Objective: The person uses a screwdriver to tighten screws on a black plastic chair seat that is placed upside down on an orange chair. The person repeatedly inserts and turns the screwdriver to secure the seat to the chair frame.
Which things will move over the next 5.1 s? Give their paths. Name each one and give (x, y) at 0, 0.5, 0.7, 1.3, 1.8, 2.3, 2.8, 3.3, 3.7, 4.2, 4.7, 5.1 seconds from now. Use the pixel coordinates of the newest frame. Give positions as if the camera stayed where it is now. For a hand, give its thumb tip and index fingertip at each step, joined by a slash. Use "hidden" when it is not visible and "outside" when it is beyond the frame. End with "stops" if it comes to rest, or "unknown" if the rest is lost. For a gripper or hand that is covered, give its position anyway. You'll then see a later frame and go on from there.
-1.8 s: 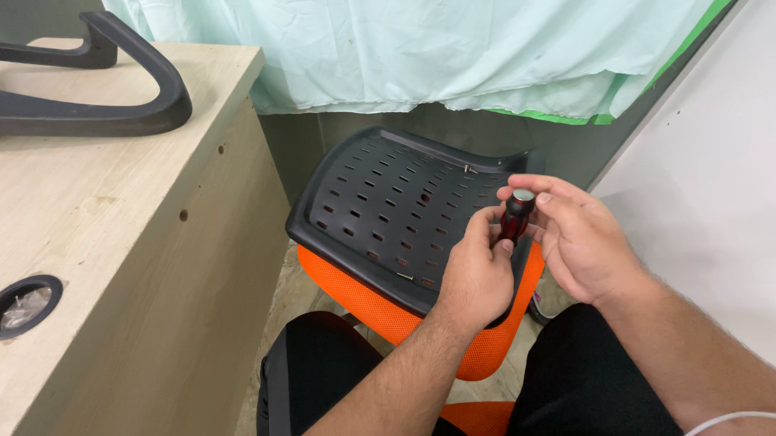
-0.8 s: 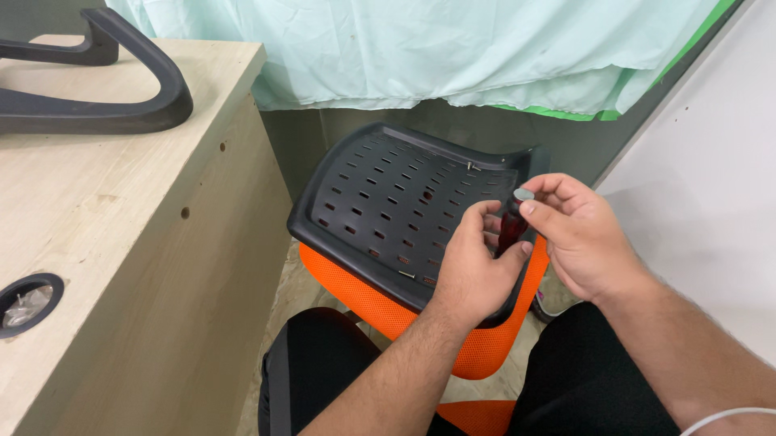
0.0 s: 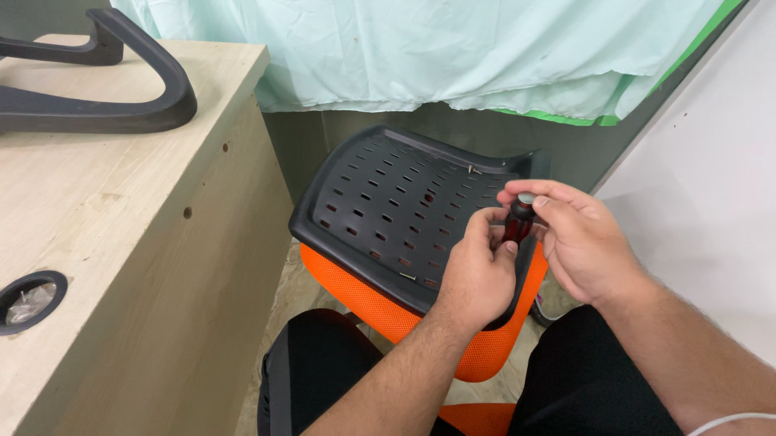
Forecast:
red and black screwdriver: (518, 222) (521, 226) (516, 225) (518, 224) (521, 226) (518, 220) (520, 227) (521, 224) (521, 227) (516, 228) (519, 237) (521, 237)
left hand: (514, 241)/(504, 211) (520, 248)/(498, 214) (524, 252)/(499, 211) (521, 246)/(498, 204) (528, 260)/(500, 209) (512, 239)/(498, 207) (523, 249)/(499, 214) (520, 245)/(498, 209) (522, 251)/(497, 214) (519, 243)/(510, 220) (492, 297)/(486, 293) (519, 323)/(493, 286)
right hand: (537, 209)/(516, 199) (528, 199)/(522, 187) (535, 200)/(519, 190) (537, 199)/(517, 188) (532, 198)/(535, 186) (540, 205)/(517, 191) (526, 203)/(524, 184) (538, 203)/(520, 190) (529, 203)/(529, 185) (531, 219)/(510, 201) (531, 221)/(510, 187) (536, 223)/(514, 190)

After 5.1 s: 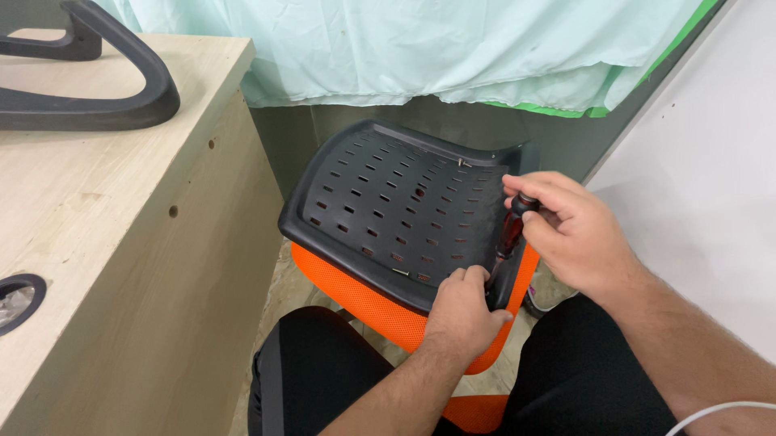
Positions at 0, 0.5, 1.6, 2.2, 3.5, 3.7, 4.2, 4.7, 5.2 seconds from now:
red and black screwdriver: (510, 231) (510, 231) (504, 232) (501, 226) (503, 232) (503, 228) (509, 223) (512, 230) (563, 215)
left hand: (510, 317)/(485, 281) (497, 316)/(482, 274) (518, 255)/(494, 229) (509, 244)/(495, 222) (520, 250)/(488, 211) (517, 247)/(487, 207) (511, 244)/(496, 210) (517, 251)/(492, 215) (500, 261)/(492, 226)
right hand: (525, 217)/(503, 184) (522, 219)/(504, 186) (510, 206)/(497, 194) (513, 203)/(502, 192) (512, 206)/(505, 193) (519, 207)/(500, 193) (524, 205)/(503, 190) (512, 211)/(511, 199) (557, 211)/(557, 199)

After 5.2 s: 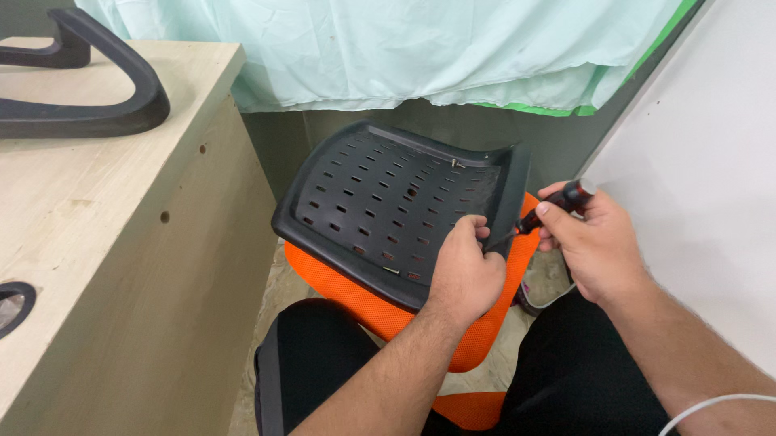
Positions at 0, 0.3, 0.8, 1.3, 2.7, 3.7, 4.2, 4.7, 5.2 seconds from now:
red and black screwdriver: (548, 210) (560, 211) (518, 234) (488, 238) (517, 220) (463, 237) (448, 241) (464, 254) (505, 257)
black perforated plastic seat: (395, 207) (388, 207) (392, 207) (400, 204) (415, 197) (427, 181) (448, 204) stops
orange swivel chair: (382, 312) (382, 312) (382, 312) (362, 314) (382, 310) (385, 288) (358, 272) stops
left hand: (488, 258)/(479, 223) (511, 260)/(490, 228) (505, 268)/(495, 236) (465, 269)/(460, 247) (480, 269)/(483, 223) (433, 245)/(414, 225) (428, 258)/(409, 229) (455, 298)/(434, 267) (451, 304)/(439, 280)
right hand: (542, 206)/(542, 195) (550, 219)/(553, 188) (516, 250)/(510, 224) (486, 255)/(476, 229) (513, 247)/(511, 212) (465, 259)/(453, 226) (451, 258)/(437, 229) (461, 260)/(455, 242) (504, 262)/(497, 249)

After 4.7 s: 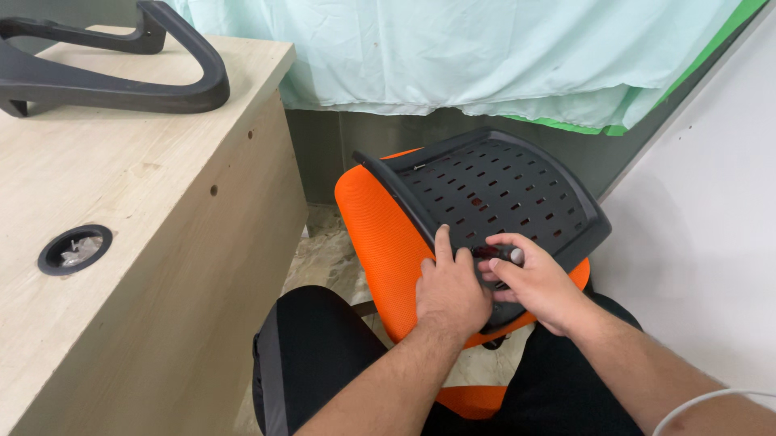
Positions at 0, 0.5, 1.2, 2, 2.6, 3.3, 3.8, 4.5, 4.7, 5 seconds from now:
red and black screwdriver: (492, 253) (532, 261) (533, 260) (558, 254) (549, 255) (551, 257) (547, 257) (542, 259) stops
left hand: (480, 294)/(462, 263) (475, 300)/(464, 277) (487, 308)/(463, 282) (494, 300)/(494, 297) (509, 300)/(498, 302) (511, 300)/(498, 304) (509, 299)/(497, 309) (512, 304)/(498, 305) (512, 305)/(495, 306) (527, 294)/(519, 273)
right hand: (489, 257)/(484, 242) (531, 265)/(524, 253) (537, 261)/(529, 253) (563, 239)/(556, 244) (554, 252)/(562, 224) (558, 260)/(564, 229) (552, 248)/(554, 220) (550, 247)/(547, 218) (550, 248)/(553, 215) (552, 241)/(542, 222)

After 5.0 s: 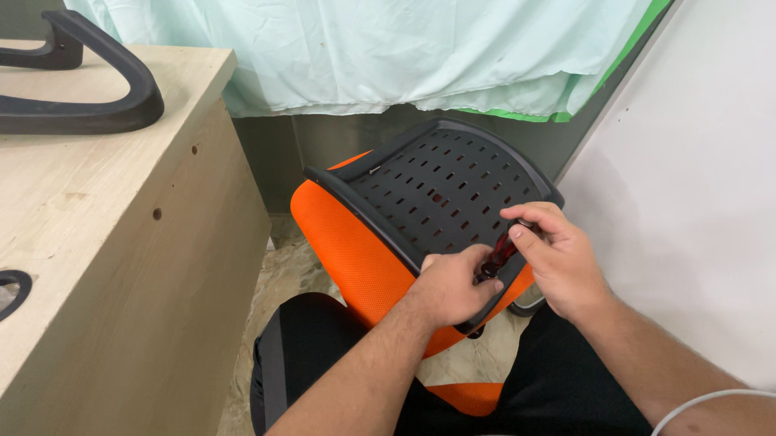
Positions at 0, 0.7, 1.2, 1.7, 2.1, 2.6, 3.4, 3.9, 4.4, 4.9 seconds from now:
red and black screwdriver: (502, 251) (504, 246) (498, 241) (501, 246) (505, 242) (501, 238) (502, 240) (496, 243) (487, 234) (470, 224)
left hand: (496, 286)/(487, 265) (500, 282)/(491, 266) (496, 272)/(498, 264) (496, 281)/(491, 268) (505, 285)/(485, 271) (494, 276)/(483, 260) (491, 271)/(490, 256) (423, 249)/(379, 228) (454, 273)/(434, 256) (441, 264)/(427, 251)
right hand: (514, 231)/(503, 213) (513, 235)/(507, 209) (519, 236)/(513, 204) (505, 240)/(502, 211) (514, 235)/(512, 203) (524, 225)/(509, 204) (519, 224)/(512, 198) (499, 232)/(495, 199) (485, 235)/(487, 196) (468, 230)/(465, 185)

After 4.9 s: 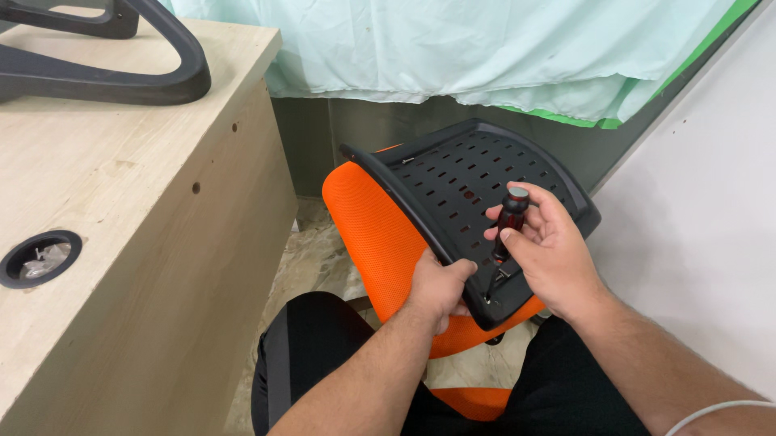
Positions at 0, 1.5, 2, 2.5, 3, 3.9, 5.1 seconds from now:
red and black screwdriver: (508, 228) (536, 236) (524, 234) (525, 230) (524, 231) (532, 232) (532, 230)
left hand: (472, 264)/(458, 250) (507, 284)/(507, 266) (505, 271)/(500, 250) (516, 260)/(511, 252) (513, 262)/(517, 251) (523, 266)/(515, 254) (524, 266)/(520, 251)
right hand: (506, 233)/(507, 187) (542, 223)/(550, 193) (536, 228)/(534, 186) (539, 213)/(537, 190) (545, 215)/(527, 195) (548, 210)/(538, 189) (557, 210)/(543, 191)

